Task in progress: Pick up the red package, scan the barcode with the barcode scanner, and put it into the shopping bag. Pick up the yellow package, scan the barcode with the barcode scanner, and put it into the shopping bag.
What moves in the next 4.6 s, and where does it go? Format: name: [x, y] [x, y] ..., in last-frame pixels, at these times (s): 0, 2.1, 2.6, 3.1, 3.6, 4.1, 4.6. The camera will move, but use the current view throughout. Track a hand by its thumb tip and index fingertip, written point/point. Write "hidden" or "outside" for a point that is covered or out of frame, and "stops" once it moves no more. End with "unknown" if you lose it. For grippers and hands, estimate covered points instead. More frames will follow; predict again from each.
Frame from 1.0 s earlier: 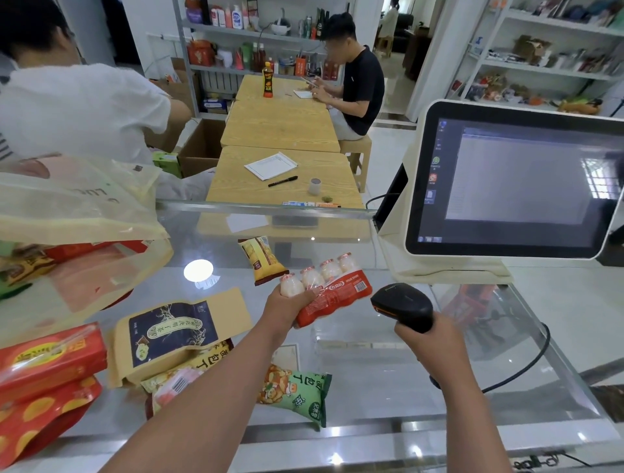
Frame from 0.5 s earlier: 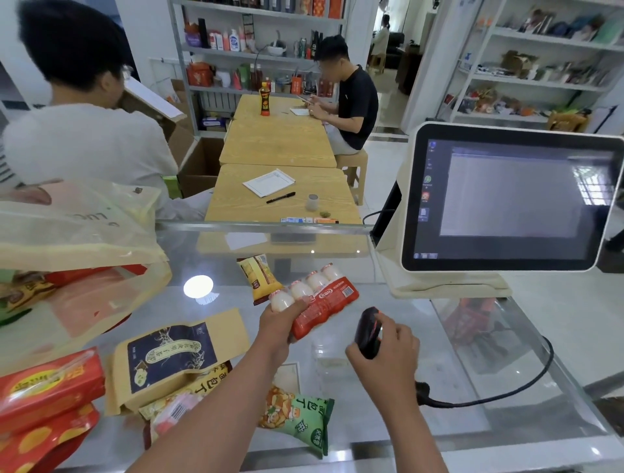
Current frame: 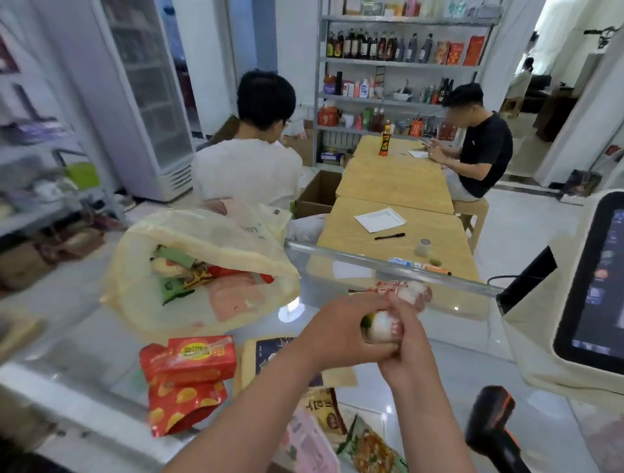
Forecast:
yellow snack package: [368, 312] [368, 312] [368, 312] [368, 312] [368, 312] [363, 309] [393, 319]
pale yellow plastic shopping bag: [205, 268] [230, 263] [229, 267] [230, 272] [216, 265] [227, 265] [227, 265]
left hand: [396, 344]/[402, 308] [158, 171]/[174, 205] [164, 173]/[182, 200] [168, 177]/[188, 199] [249, 215]/[253, 233] [336, 279]/[343, 296] [385, 287]/[408, 313]
right hand: [388, 291]/[373, 290] [199, 249]/[188, 239] unknown

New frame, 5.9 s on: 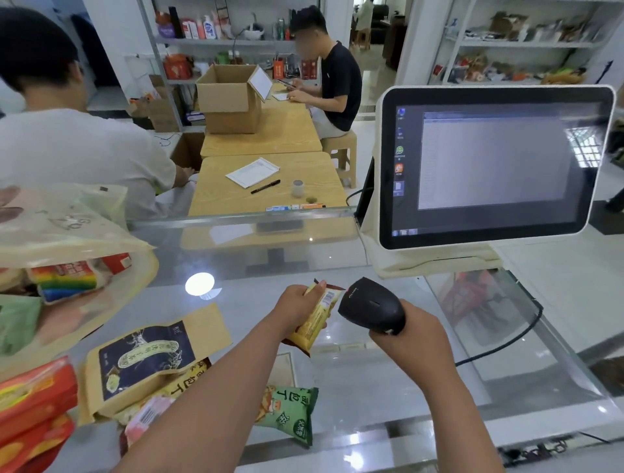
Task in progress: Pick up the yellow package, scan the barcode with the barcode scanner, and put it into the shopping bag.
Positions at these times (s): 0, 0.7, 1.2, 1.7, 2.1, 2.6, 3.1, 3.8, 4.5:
right hand: [377, 329]/[385, 325] [376, 329]/[388, 327] [375, 329]/[387, 328] [374, 330]/[385, 328] [373, 330]/[384, 328] [377, 335]/[389, 334] [377, 343]/[386, 338] [382, 330]/[394, 328] [368, 340]/[370, 319]

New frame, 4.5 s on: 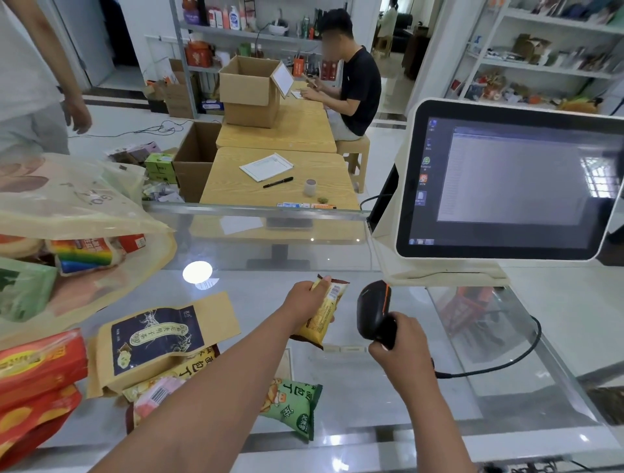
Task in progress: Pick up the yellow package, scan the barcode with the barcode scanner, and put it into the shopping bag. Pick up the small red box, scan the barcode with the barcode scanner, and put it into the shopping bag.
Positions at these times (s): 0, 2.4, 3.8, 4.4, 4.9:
black barcode scanner: [376, 316] hidden [371, 332] [371, 332] [358, 319]
small red box: [39, 364] [39, 364] [173, 269] [286, 280] [317, 298]
pale yellow plastic shopping bag: [78, 244] [48, 238] [64, 250] stops
left hand: [327, 275]/[331, 294] outside [139, 286]/[156, 244] [287, 292]/[283, 255] [322, 296]/[316, 280]
right hand: [374, 343]/[378, 323] outside [150, 260]/[159, 257] [293, 274]/[319, 262] [357, 294]/[358, 281]

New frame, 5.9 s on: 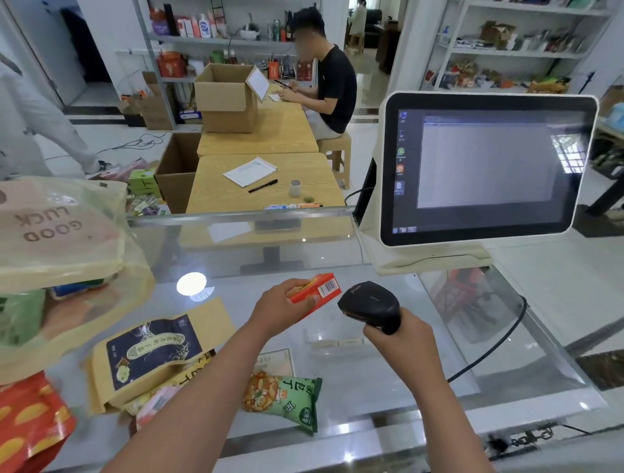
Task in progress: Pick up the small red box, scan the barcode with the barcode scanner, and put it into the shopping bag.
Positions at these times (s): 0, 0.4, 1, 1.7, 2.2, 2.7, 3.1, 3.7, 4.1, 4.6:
black barcode scanner: [371, 306] [369, 305] [370, 302] [353, 322] [357, 328] stops
small red box: [315, 292] [315, 291] [315, 290] [315, 293] [286, 271] [160, 275] [32, 332] outside [28, 252] [53, 242]
pale yellow plastic shopping bag: [66, 268] [66, 268] [66, 268] [66, 268] [66, 268] [66, 268] [59, 266] [69, 271] [63, 270] [52, 269]
left hand: [317, 294]/[309, 279] [317, 293]/[308, 278] [317, 292]/[307, 277] [317, 296]/[307, 279] [291, 269]/[280, 258] [160, 291]/[144, 260] outside outside outside outside/[10, 190]
right hand: [369, 328]/[378, 331] [364, 325]/[372, 326] [365, 322]/[372, 322] [349, 342]/[362, 318] [293, 291]/[311, 282] [160, 278]/[170, 276] [27, 328]/[42, 321] outside/[3, 267] [57, 226]/[72, 228] [57, 239]/[77, 235]

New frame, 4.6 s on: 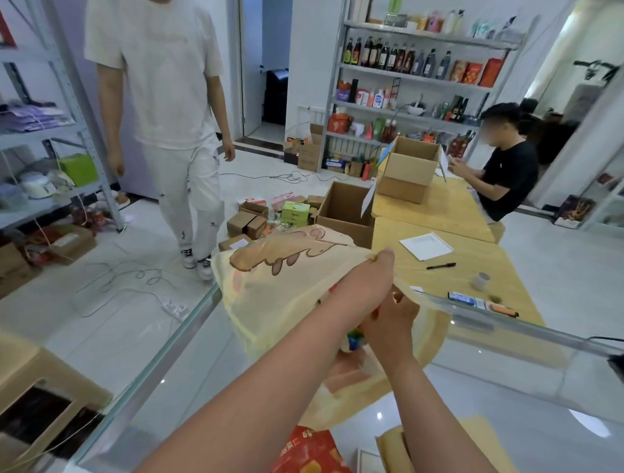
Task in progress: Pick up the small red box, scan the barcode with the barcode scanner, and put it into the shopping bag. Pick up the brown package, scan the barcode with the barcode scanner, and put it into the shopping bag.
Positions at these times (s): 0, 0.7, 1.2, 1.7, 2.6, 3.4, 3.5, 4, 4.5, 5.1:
brown paper package with navy label: [449, 449] [449, 449] [449, 449] [486, 454] [560, 382] [559, 399] [564, 403] [558, 402] stops
pale yellow plastic shopping bag: [317, 312] [323, 312] [343, 326] stops
left hand: [386, 245]/[378, 263] [386, 245]/[371, 271] [467, 432]/[436, 413] outside/[489, 406] [569, 394]/[539, 371] [574, 423]/[530, 395] [574, 423]/[532, 393] [563, 419]/[532, 397] stops
right hand: [369, 304]/[373, 301] [382, 327]/[380, 315] [453, 374]/[446, 365] [518, 416]/[522, 429] [586, 411]/[557, 404] outside outside outside outside outside

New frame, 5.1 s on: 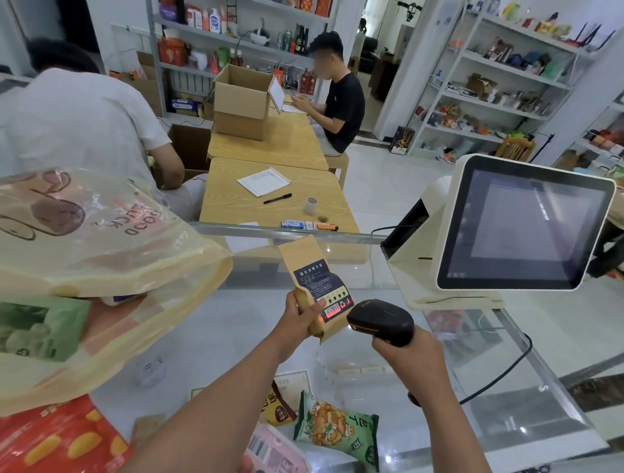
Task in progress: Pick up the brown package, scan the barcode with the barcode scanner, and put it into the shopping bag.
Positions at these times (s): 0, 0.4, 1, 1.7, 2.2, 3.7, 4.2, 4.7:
black barcode scanner: [382, 323] [380, 323] [368, 339] [394, 331] [394, 331] hidden hidden hidden
brown paper package with navy label: [318, 287] [317, 287] [317, 288] [296, 258] [196, 322] hidden hidden hidden
pale yellow plastic shopping bag: [97, 278] [97, 278] [97, 278] [97, 278] [78, 268] [74, 264] [88, 266] [92, 265]
left hand: [324, 301]/[309, 288] [324, 300]/[308, 287] [320, 299]/[308, 290] [231, 241]/[235, 245] [140, 264]/[173, 274] outside outside/[19, 236] [35, 337]/[35, 355]
right hand: [377, 340]/[386, 346] [376, 340]/[385, 345] [358, 362]/[373, 339] [307, 293]/[299, 263] [217, 294]/[190, 286] unknown

